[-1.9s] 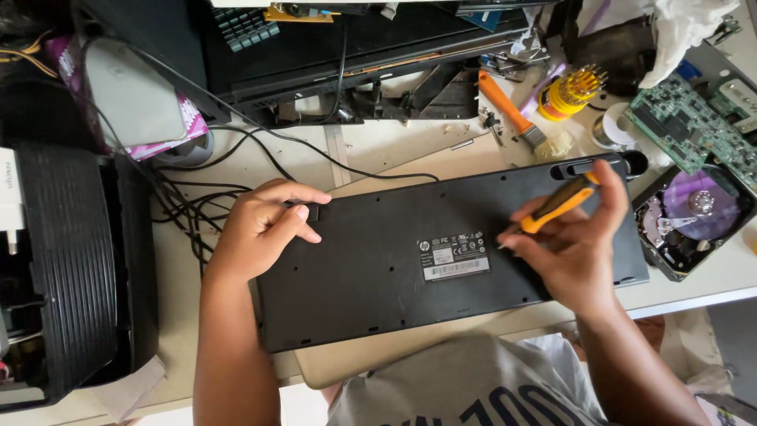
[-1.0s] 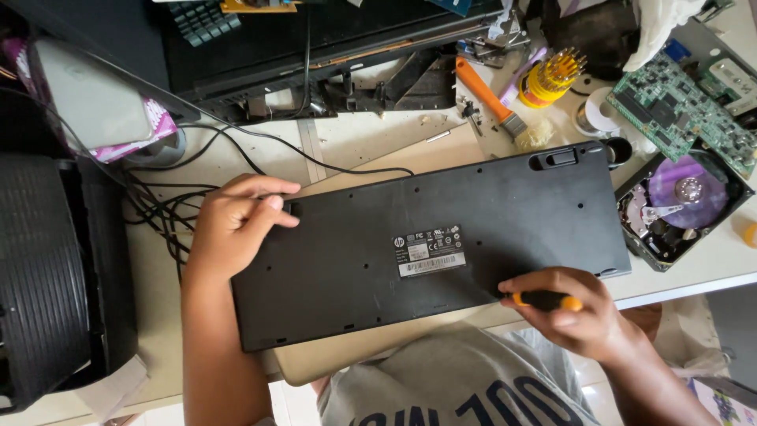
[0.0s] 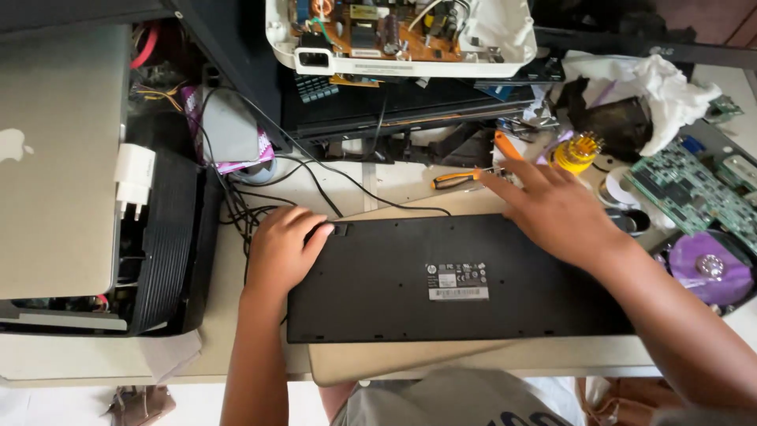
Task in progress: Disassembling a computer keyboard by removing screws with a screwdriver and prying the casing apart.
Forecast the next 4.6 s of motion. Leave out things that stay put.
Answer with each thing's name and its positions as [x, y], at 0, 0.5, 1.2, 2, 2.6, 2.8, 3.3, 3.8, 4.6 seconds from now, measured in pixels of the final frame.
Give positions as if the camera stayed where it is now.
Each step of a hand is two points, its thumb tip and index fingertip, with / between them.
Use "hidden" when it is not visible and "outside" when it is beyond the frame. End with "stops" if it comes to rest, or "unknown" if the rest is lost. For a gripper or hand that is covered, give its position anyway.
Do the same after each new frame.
black keyboard / bottom casing: [459, 278] [464, 277] [434, 275] [388, 293] [432, 260] [418, 261] [433, 258] [428, 252] [418, 253]
left hand: [328, 225]/[324, 220] [314, 306]/[290, 275] [267, 298]/[263, 280] [238, 382]/[187, 343] [216, 297]/[206, 278] [225, 283]/[197, 269] [431, 272]/[429, 259] [433, 254]/[435, 248] [453, 288]/[436, 271]
right hand: [511, 212]/[484, 177] [607, 291]/[630, 244] [593, 271]/[608, 232] [569, 273]/[576, 238] [675, 250]/[639, 224] [637, 236]/[615, 224] [476, 251]/[475, 242] [459, 245]/[452, 257] [460, 255]/[472, 246]

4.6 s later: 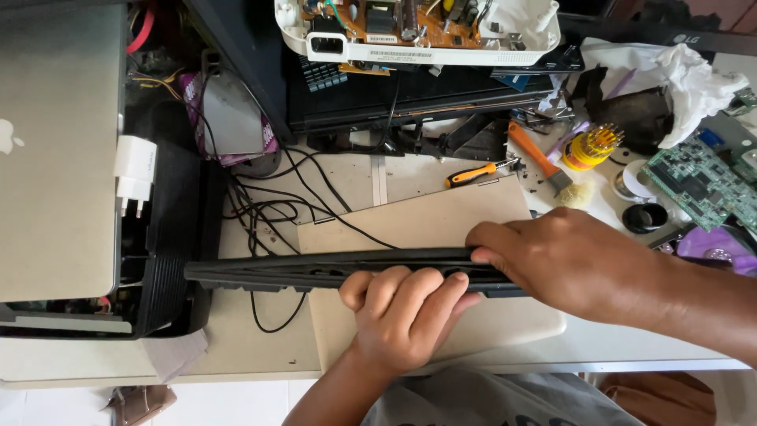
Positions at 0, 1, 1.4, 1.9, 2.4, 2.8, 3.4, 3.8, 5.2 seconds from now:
black keyboard / bottom casing: [438, 260] [448, 259] [437, 261] [439, 269] [444, 233] [444, 235] [417, 253] [450, 270] [559, 270]
left hand: [480, 301]/[460, 281] [488, 281]/[457, 266] [507, 296]/[455, 272] [503, 299]/[464, 278] [662, 298]/[676, 270] [668, 282]/[645, 296] [658, 305]/[639, 312] [421, 270]/[379, 233] [407, 296]/[378, 271]
right hand: [479, 261]/[491, 251] [640, 250]/[598, 258] [635, 247]/[614, 250] [638, 255]/[625, 252] [638, 268]/[631, 273] [657, 285]/[643, 291] [649, 300]/[641, 292] [643, 316]/[613, 299] [668, 306]/[627, 252]

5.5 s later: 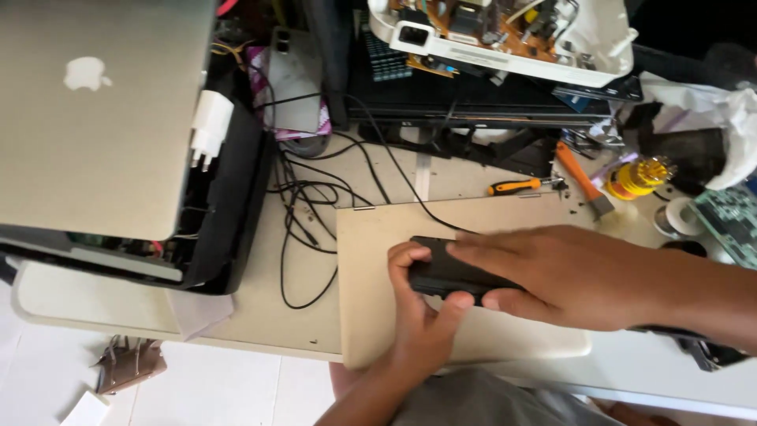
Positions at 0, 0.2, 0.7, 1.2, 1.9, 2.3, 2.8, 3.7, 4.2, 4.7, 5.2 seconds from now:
black keyboard / bottom casing: [615, 290] [611, 294] [597, 306] [602, 313] [602, 314] [602, 317] [619, 318] [617, 318] [616, 309] [579, 296] [572, 289]
orange and black screwdriver: [518, 186] [518, 186] [518, 186] [518, 186] [518, 186] [510, 187] [563, 182] [608, 156] [701, 187] [573, 317] [568, 349]
left hand: [460, 293]/[425, 255] [463, 318]/[426, 273] [459, 349]/[420, 278] [461, 341]/[411, 269] [454, 344]/[418, 279] [452, 338]/[414, 276] [454, 343]/[416, 277] [454, 349]/[414, 280] [458, 311]/[422, 255] [465, 298]/[431, 247] [452, 304]/[428, 243]
right hand: [487, 298]/[452, 248] [490, 326]/[454, 280] [489, 362]/[459, 306] [475, 381]/[440, 316] [548, 189]/[526, 174] [534, 183]/[523, 176] [568, 217]/[561, 182] [592, 176]/[595, 187] [618, 237]/[634, 194] [511, 332]/[511, 319] [519, 347]/[504, 336]

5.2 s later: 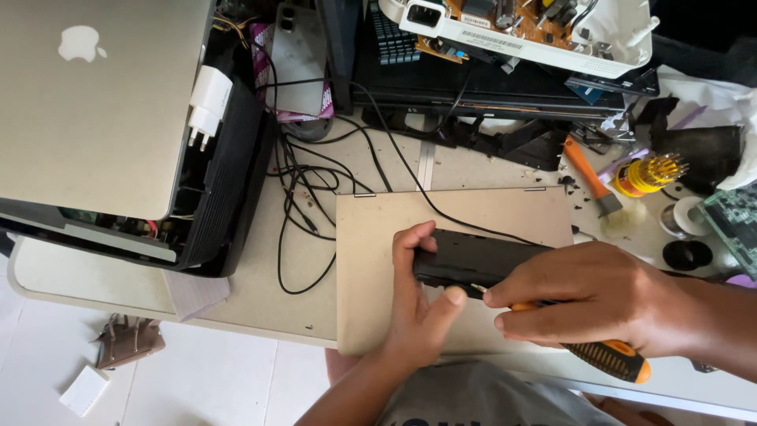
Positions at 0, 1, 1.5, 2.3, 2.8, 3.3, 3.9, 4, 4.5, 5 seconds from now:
black keyboard / bottom casing: [580, 278] [576, 272] [575, 267] [565, 257] [571, 257] [572, 265] [574, 269] [578, 261] [584, 263] [591, 268]
orange and black screwdriver: [574, 337] [580, 301] [534, 281] [519, 274] [513, 271] [474, 253] [467, 257] [495, 273] [502, 265] [494, 276]
left hand: [455, 289]/[432, 228] [467, 277]/[436, 217] [469, 276]/[453, 230] [466, 269]/[448, 224] [469, 271]/[449, 210] [470, 273]/[451, 204] [470, 275]/[448, 201] [460, 270]/[443, 200] stops
right hand: [523, 335]/[508, 323] [643, 362]/[514, 284] [570, 302]/[521, 264] [532, 304]/[495, 268] [529, 300]/[487, 263] [552, 255]/[485, 250] [544, 264]/[476, 248] [539, 291]/[478, 265] [550, 284]/[481, 255] [498, 292]/[474, 261]

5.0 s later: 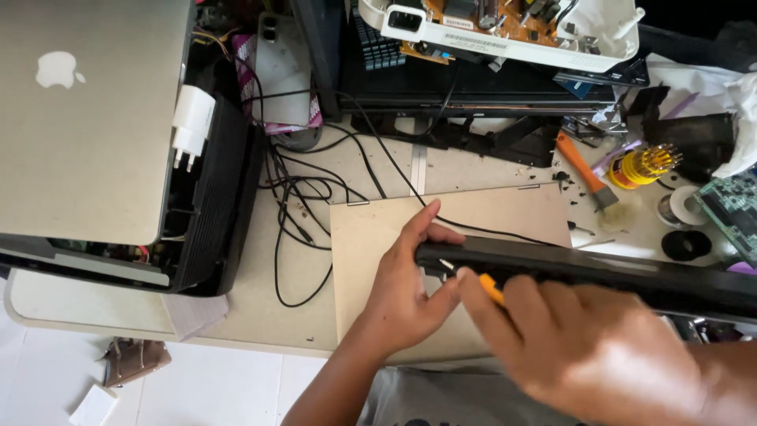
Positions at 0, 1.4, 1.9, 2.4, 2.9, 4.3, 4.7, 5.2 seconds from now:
black keyboard / bottom casing: [591, 272] [590, 286] [626, 298] [595, 279] [568, 269] [558, 259] [537, 258] [489, 254]
keyboard top casing with keys: hidden hidden hidden hidden hidden [541, 294] [528, 293] [483, 289]
orange and black screwdriver: [492, 289] [467, 273] [555, 271] [630, 269] [595, 253] [590, 232] [755, 238] [618, 241]
left hand: [459, 274]/[436, 203] [476, 295]/[443, 203] [484, 310]/[466, 220] [424, 298]/[414, 240] [388, 267]/[351, 201] [480, 281]/[450, 277] [424, 275]/[402, 266] [358, 271]/[342, 253]
right hand: [498, 302]/[472, 271] [484, 275]/[512, 287] [601, 279]/[520, 246] [606, 338]/[601, 274] [584, 304]/[581, 272] [580, 282]/[580, 257] [751, 300]/[714, 270] [623, 307]/[586, 262]

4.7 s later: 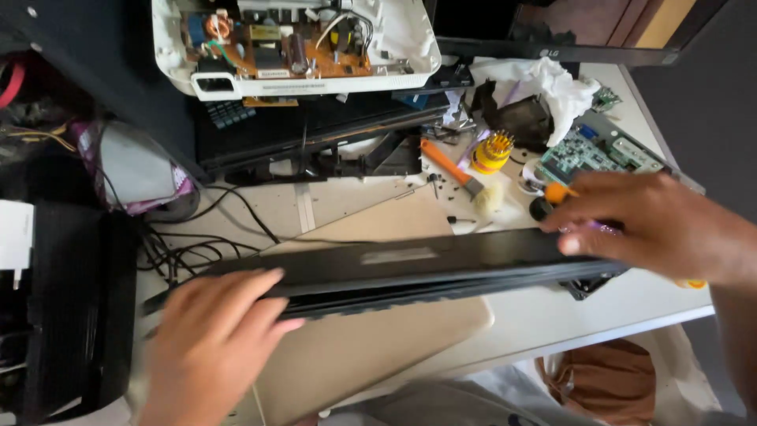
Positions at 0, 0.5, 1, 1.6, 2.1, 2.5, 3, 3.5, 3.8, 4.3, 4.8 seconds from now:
black keyboard / bottom casing: [396, 263] [355, 272] [351, 268] [340, 261] [340, 226] [338, 222] [351, 235] [381, 251] [373, 255] [360, 246] [540, 120]
keyboard top casing with keys: [396, 298] [357, 307] [353, 303] [330, 297] [370, 341] [359, 331] [372, 343] [371, 306] [365, 329] [372, 359] [309, 173]
orange and black screwdriver: [558, 193] [462, 226] [451, 236] [444, 225] [442, 196] [440, 189] [455, 198] [489, 222] [489, 216] [410, 208] hidden
left hand: [298, 311]/[272, 311] [232, 329]/[209, 316] [276, 322]/[213, 304] [454, 298]/[441, 271] [486, 361]/[476, 353] [466, 335]/[458, 337] [449, 337]/[440, 365] [436, 292]/[440, 297] [411, 300]/[423, 300] [337, 379]/[368, 341] [189, 326]/[171, 297]
right hand: [567, 246]/[545, 227] [473, 285]/[451, 250] [458, 277]/[438, 255] [457, 256]/[438, 240] [449, 228]/[440, 210] [451, 260]/[443, 199] [469, 238]/[459, 208] [509, 263]/[491, 238] [508, 257]/[487, 228] [417, 246]/[423, 224] [581, 109]/[555, 113]

